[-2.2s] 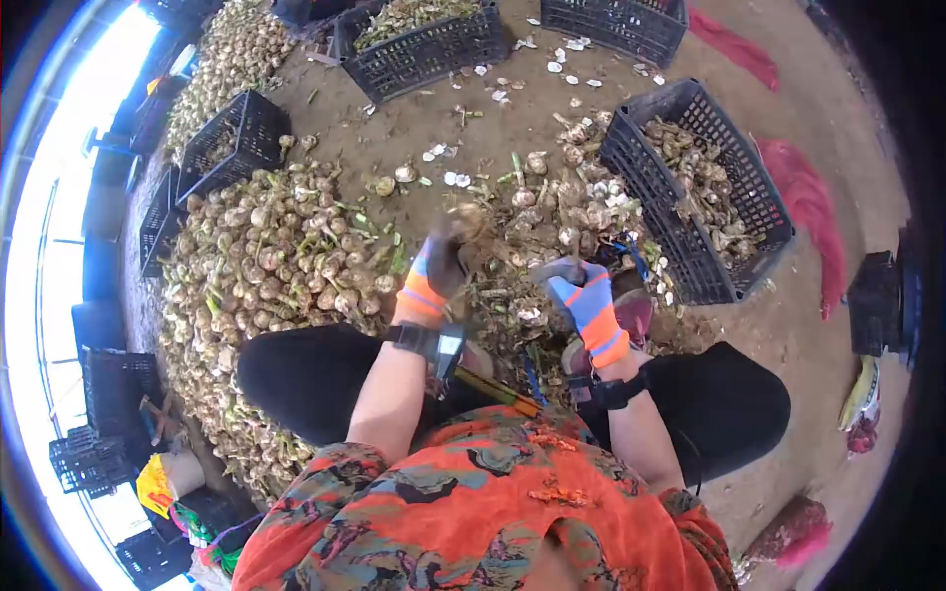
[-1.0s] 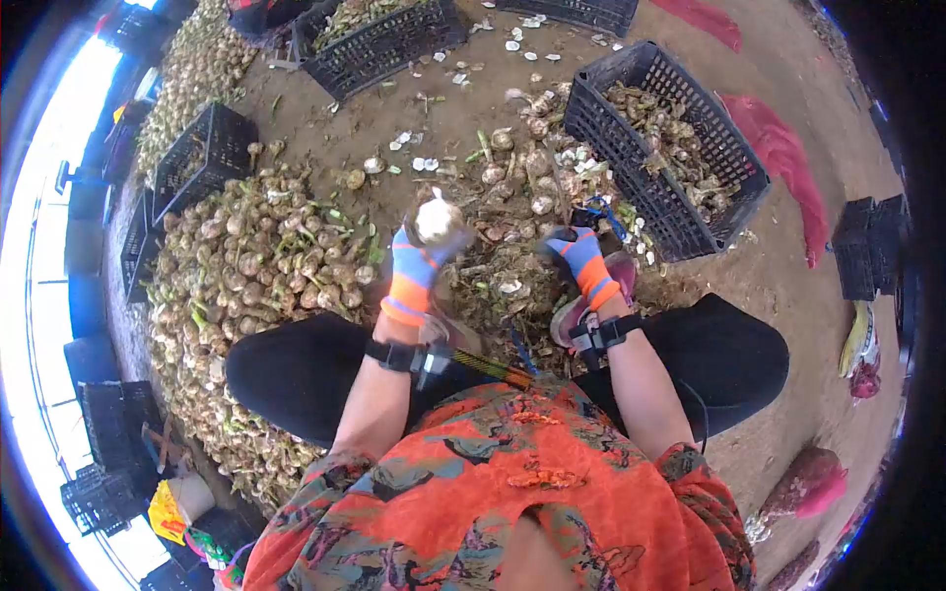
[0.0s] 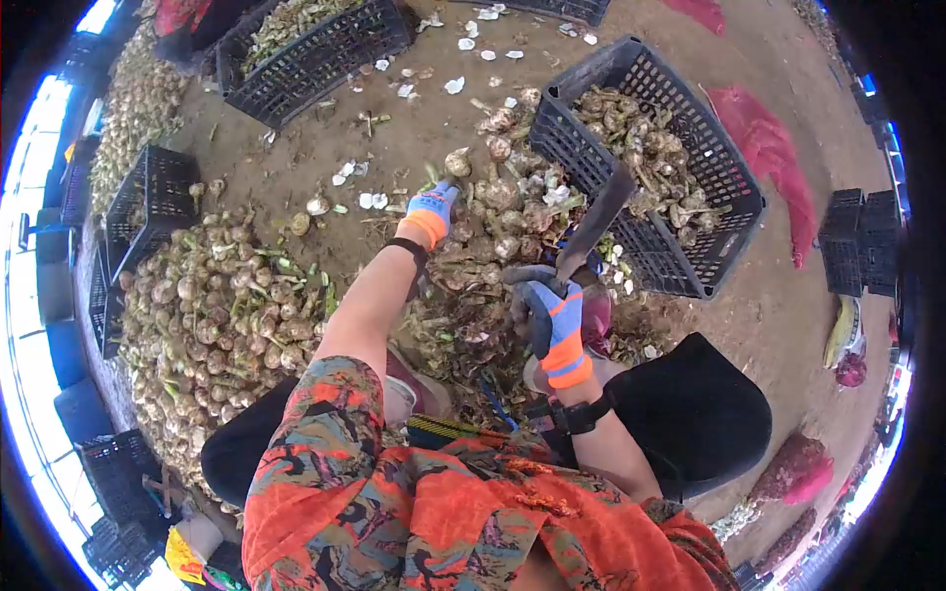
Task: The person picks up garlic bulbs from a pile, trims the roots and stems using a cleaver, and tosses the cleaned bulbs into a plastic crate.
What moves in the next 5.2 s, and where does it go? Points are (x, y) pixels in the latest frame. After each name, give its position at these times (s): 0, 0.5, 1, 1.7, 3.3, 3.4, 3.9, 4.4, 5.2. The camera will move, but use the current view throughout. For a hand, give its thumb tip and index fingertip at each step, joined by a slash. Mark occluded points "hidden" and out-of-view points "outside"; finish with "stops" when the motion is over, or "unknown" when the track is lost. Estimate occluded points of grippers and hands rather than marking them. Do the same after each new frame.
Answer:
metal cleaver: (594, 222) (417, 308) (417, 347) (389, 361) (626, 241) (623, 240) (604, 243) (738, 305) (522, 253)
garlic bulb: (455, 194) (412, 265) (434, 317) (410, 321) hidden hidden hidden hidden hidden
garlic bulb: hidden hidden hidden hidden hidden hidden hidden (446, 245) (430, 296)
left hand: (445, 221)/(454, 193) (394, 271)/(407, 250) (415, 336)/(426, 318) (399, 332)/(407, 313) (414, 232)/(408, 218) (463, 233)/(440, 222) (419, 224)/(422, 217) (461, 262)/(442, 230) (431, 306)/(430, 265)
right hand: (526, 282)/(513, 276) (470, 346)/(479, 319) (469, 381)/(482, 354) (455, 392)/(464, 360) (559, 305)/(543, 303) (550, 314)/(541, 308) (549, 297)/(547, 290) (630, 333)/(617, 315) (470, 308)/(464, 277)

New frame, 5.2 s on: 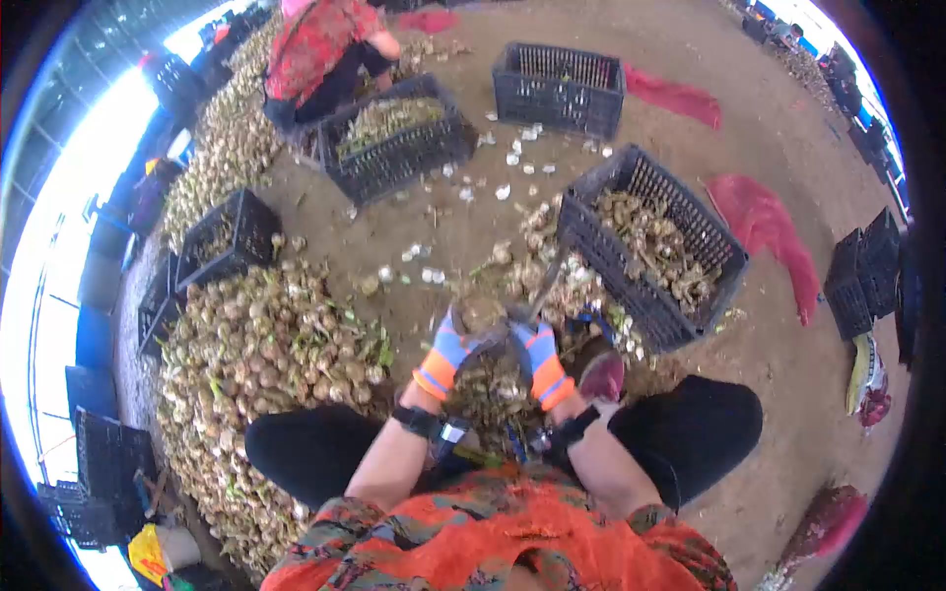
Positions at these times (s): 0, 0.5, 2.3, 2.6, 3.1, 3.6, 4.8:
metal cleaver: (544, 288) (453, 367) (628, 290) (634, 280) (465, 348) (463, 357) (517, 306)
garlic bulb: (479, 313) (459, 327) (381, 289) hidden hidden hidden hidden
garlic bulb: hidden hidden hidden (482, 308) (476, 312) (478, 320) (463, 311)
left hand: (480, 316)/(480, 295) (422, 317)/(454, 317) (407, 303)/(396, 295) (492, 315)/(484, 311) (445, 306)/(468, 302) (469, 334)/(463, 306) (478, 317)/(468, 299)
right hand: (507, 325)/(504, 307) (502, 390)/(515, 370) (575, 322)/(567, 314) (576, 323)/(568, 319) (511, 378)/(519, 355) (507, 387)/(518, 367) (522, 354)/(525, 347)

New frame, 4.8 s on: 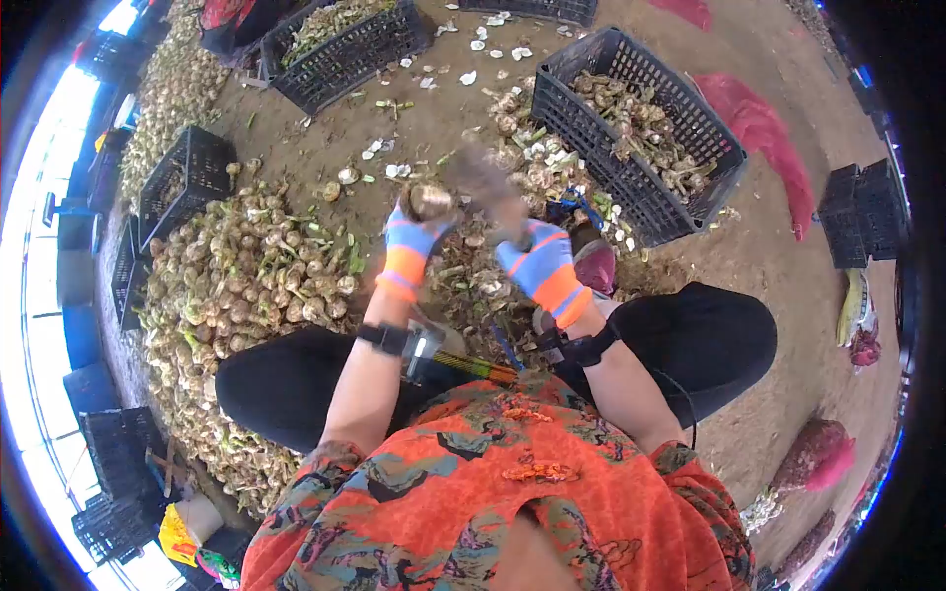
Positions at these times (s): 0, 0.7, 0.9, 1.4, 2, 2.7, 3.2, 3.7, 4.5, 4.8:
metal cleaver: (491, 189) (659, 161) (632, 159) (436, 249) (445, 241) (451, 248) (515, 203) (422, 253) (439, 228) (499, 242)
garlic bulb: hidden (488, 172) (473, 158) (460, 198) (480, 197) (471, 208) (417, 215) (444, 219) (430, 248) (420, 211)
left hand: (447, 206)/(434, 188) (493, 184)/(476, 164) (451, 152)/(470, 149) (449, 198)/(460, 180) (481, 207)/(471, 175) (471, 228)/(463, 200) (444, 226)/(434, 208) (449, 245)/(446, 231) (418, 225)/(435, 211) (415, 228)/(432, 212)
right hand: (501, 244)/(503, 236) (590, 191)/(579, 183) (569, 197)/(561, 190) (493, 278)/(507, 252) (505, 271)/(516, 248) (495, 273)/(506, 250) (509, 229)/(509, 235) (477, 271)/(485, 255) (466, 269)/(472, 257) (497, 250)/(501, 256)

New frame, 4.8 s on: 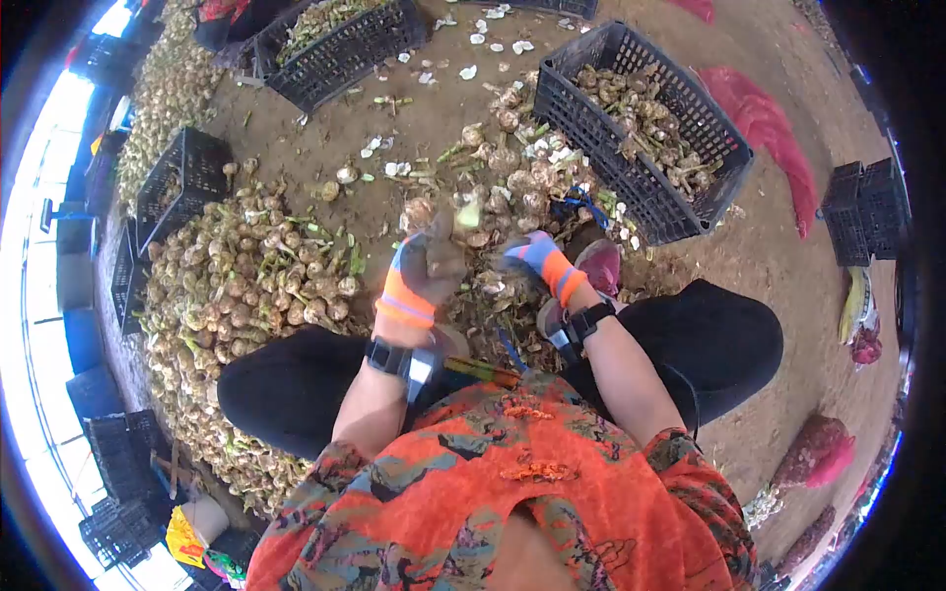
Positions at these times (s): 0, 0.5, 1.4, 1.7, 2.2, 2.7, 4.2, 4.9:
metal cleaver: (503, 244) (625, 155) (693, 169) (681, 166) (568, 178) (450, 227) (503, 242) (616, 158)
garlic bulb: hidden hidden hidden (485, 181) (479, 207) (424, 242) (373, 237) hidden
left hand: (417, 235)/(434, 219) (483, 195)/(471, 182) (485, 155)/(471, 144) (499, 205)/(491, 181) (488, 202)/(479, 217) (418, 232)/(433, 214) (359, 243)/(364, 228) (487, 241)/(474, 211)
right hand: (501, 252)/(505, 257) (562, 208)/(555, 203) (608, 199)/(601, 184) (605, 194)/(595, 185) (522, 209)/(520, 187) (498, 274)/(506, 252) (504, 259)/(503, 257) (565, 211)/(559, 203)

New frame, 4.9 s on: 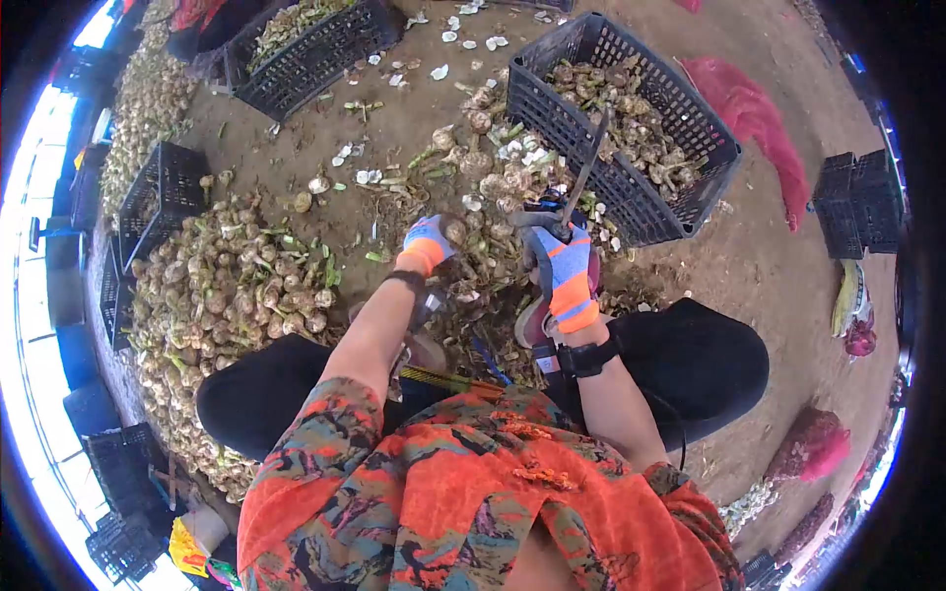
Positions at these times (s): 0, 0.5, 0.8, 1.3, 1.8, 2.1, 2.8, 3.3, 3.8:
metal cleaver: (587, 165) (526, 176) (444, 212) (392, 298) (504, 187) (444, 247) (659, 170) (631, 162) (446, 234)
garlic bulb: (454, 230) (422, 230) (402, 245) (410, 243) (383, 262) (366, 241) hidden hidden hidden
garlic bulb: hidden hidden hidden hidden hidden hidden hidden (483, 216) (413, 248)
left hand: (459, 250)/(446, 218) (440, 262)/(422, 223) (374, 234)/(398, 217) (387, 250)/(389, 231) (420, 281)/(380, 237) (353, 235)/(369, 229) (459, 209)/(450, 198) (485, 219)/(487, 206) (433, 251)/(427, 218)
right hand: (531, 224)/(524, 216) (462, 245)/(454, 221) (472, 273)/(478, 251) (457, 319)/(466, 290) (508, 240)/(512, 232) (441, 297)/(434, 290) (572, 212)/(562, 200) (562, 212)/(556, 197) (482, 284)/(488, 264)

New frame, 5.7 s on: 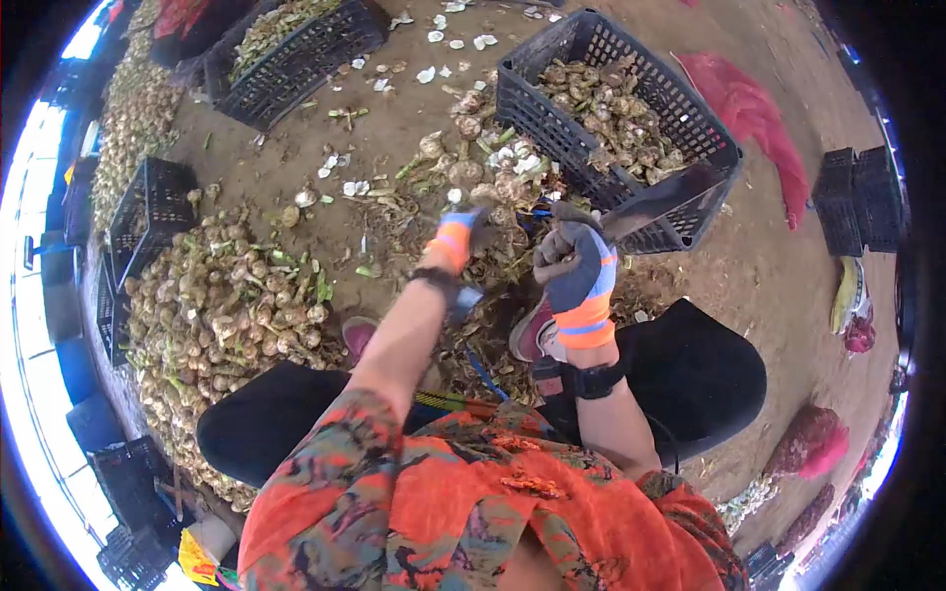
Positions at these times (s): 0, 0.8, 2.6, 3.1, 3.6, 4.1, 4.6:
metal cleaver: (658, 201) (490, 198) (398, 274) (386, 312) (482, 210) (495, 249) (660, 200)
garlic bulb: (482, 225) (408, 269) (353, 299) (371, 281) (329, 316) (276, 312) hidden
left hand: (471, 219)/(470, 216) (382, 268)/(419, 254) (363, 310)/(353, 283) (402, 327)/(387, 297) (322, 312)/(334, 293) (251, 327)/(257, 320) (501, 204)/(476, 177)
right hand: (572, 229)/(561, 215) (439, 280)/(431, 259) (434, 323)/(442, 306) (437, 350)/(449, 320) (485, 280)/(492, 271) (489, 256)/(481, 257) (570, 230)/(558, 216)

